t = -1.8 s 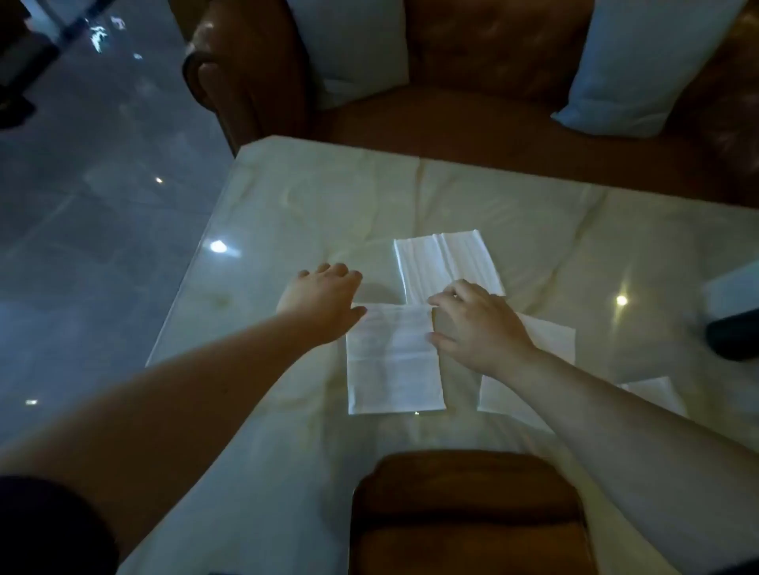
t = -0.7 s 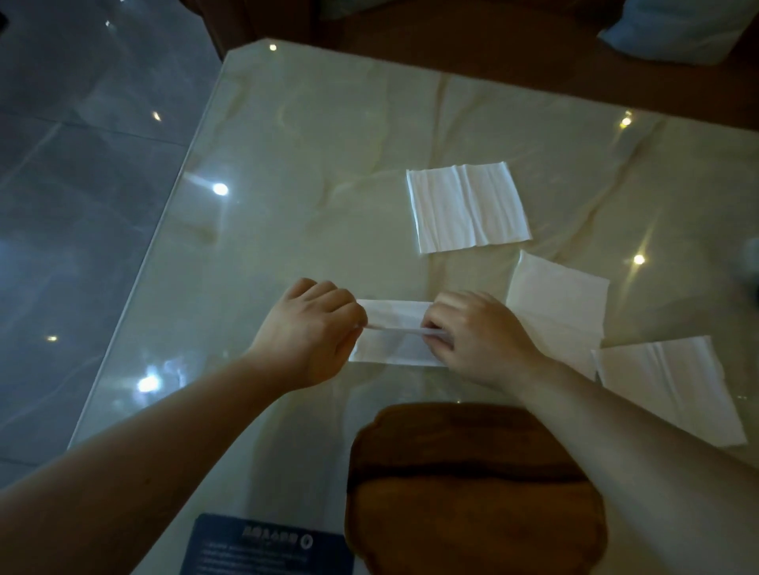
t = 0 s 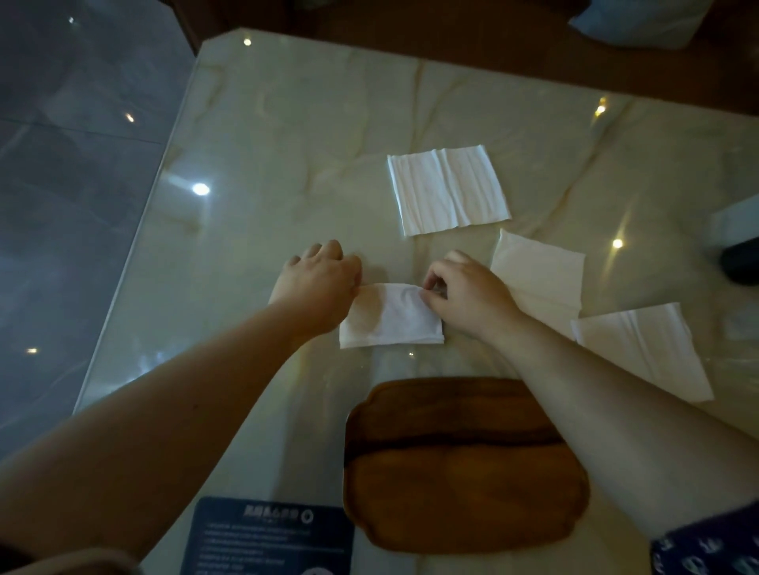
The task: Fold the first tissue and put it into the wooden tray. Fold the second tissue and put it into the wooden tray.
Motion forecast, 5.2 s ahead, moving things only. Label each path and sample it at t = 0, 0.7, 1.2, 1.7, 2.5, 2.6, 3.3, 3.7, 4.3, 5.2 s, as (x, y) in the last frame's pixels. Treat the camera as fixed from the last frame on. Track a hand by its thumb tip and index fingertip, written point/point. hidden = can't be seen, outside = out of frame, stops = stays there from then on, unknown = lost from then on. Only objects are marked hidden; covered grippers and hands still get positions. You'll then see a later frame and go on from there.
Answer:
white tissue: (391, 315) (467, 441) (473, 470) (466, 470) stops
white tissue: (537, 282) (537, 282) (537, 282) (537, 282) (513, 295) (514, 293) (542, 329) (541, 330) (514, 321) (515, 426)
left hand: (356, 280)/(356, 275) (416, 400)/(421, 402) (424, 438)/(436, 446) (445, 398)/(437, 390) (518, 243)/(526, 223) (515, 236)/(526, 221) (521, 290)/(526, 288) (526, 333)/(509, 325) (495, 293)/(493, 290) (475, 387)/(483, 383)
right hand: (419, 290)/(428, 292) (521, 426)/(529, 424) (524, 449)/(529, 452) (547, 401)/(556, 393) (570, 267)/(576, 255) (570, 264)/(577, 259) (588, 318)/(592, 318) (575, 347)/(580, 339) (547, 301)/(550, 297) (554, 388)/(566, 386)

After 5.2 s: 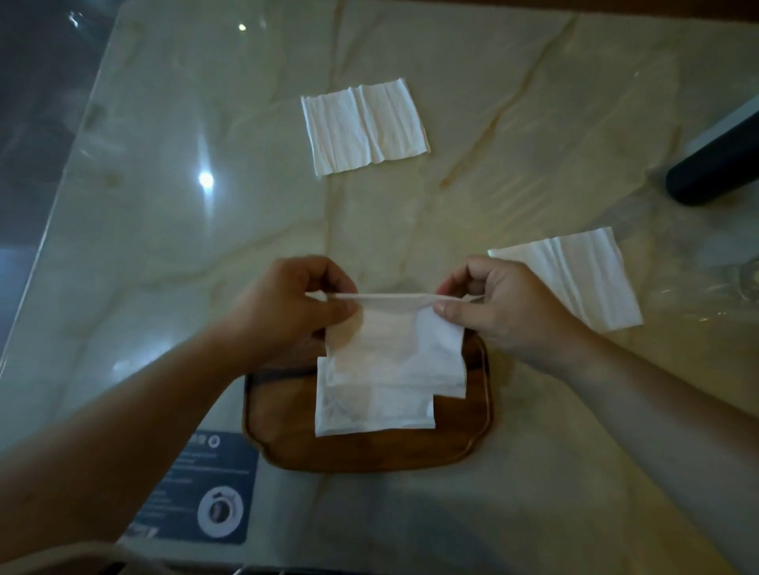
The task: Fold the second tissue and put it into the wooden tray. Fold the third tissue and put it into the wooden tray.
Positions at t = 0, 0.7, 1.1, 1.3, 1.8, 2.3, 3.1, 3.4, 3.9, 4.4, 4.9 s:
white tissue: (395, 344) (375, 390) (380, 392) (380, 392) (380, 392) (380, 392) (380, 392) (380, 392) (380, 392) (380, 392) hidden
white tissue: (569, 280) (569, 280) (569, 280) (569, 280) (560, 285) (558, 258) (538, 282) (520, 282) (502, 291) (380, 372) (380, 383)
left hand: (353, 306)/(351, 298) (337, 362)/(334, 357) (443, 303)/(436, 285) (505, 272)/(499, 260) (586, 231)/(590, 216) (584, 209)/(582, 196) (543, 283)/(526, 276) (527, 244)/(529, 231) (496, 251)/(500, 248) (354, 335)/(357, 319) (333, 364)/(329, 351)
right hand: (432, 304)/(440, 300) (406, 361)/(406, 342) (513, 308)/(523, 290) (578, 292)/(591, 279) (630, 312)/(638, 313) (647, 229)/(645, 225) (587, 300)/(596, 297) (585, 280)/(592, 274) (576, 266)/(587, 259) (431, 345)/(435, 334) (412, 357)/(419, 343)

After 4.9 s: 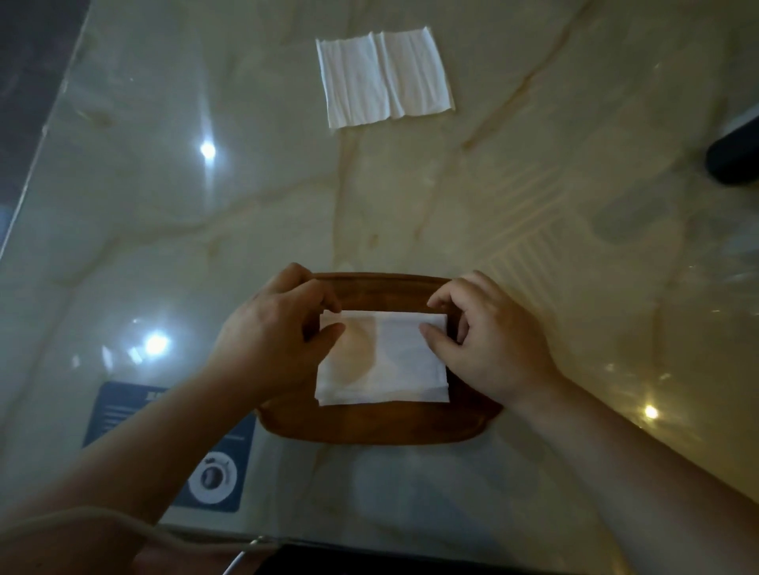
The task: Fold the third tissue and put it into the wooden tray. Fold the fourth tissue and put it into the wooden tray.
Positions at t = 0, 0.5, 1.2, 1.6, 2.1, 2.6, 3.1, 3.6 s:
white tissue: (383, 357) (387, 379) stops
white tissue: (384, 77) (384, 77) (386, 82) (392, 111) (394, 151) (397, 162) (399, 157) (380, 318)
left hand: (340, 328)/(336, 313) (353, 203)/(346, 186) (334, 50)/(322, 26) (339, 114)/(330, 116) (331, 132)/(316, 143) (357, 131)/(355, 112) (358, 135)/(354, 130) (330, 276)/(326, 277)
right hand: (425, 325)/(433, 311) (436, 196)/(446, 184) (431, 89)/(452, 99) (437, 85)/(446, 87) (424, 136)/(427, 131) (437, 139)/(445, 128) (438, 140)/(445, 137) (433, 292)/(441, 282)

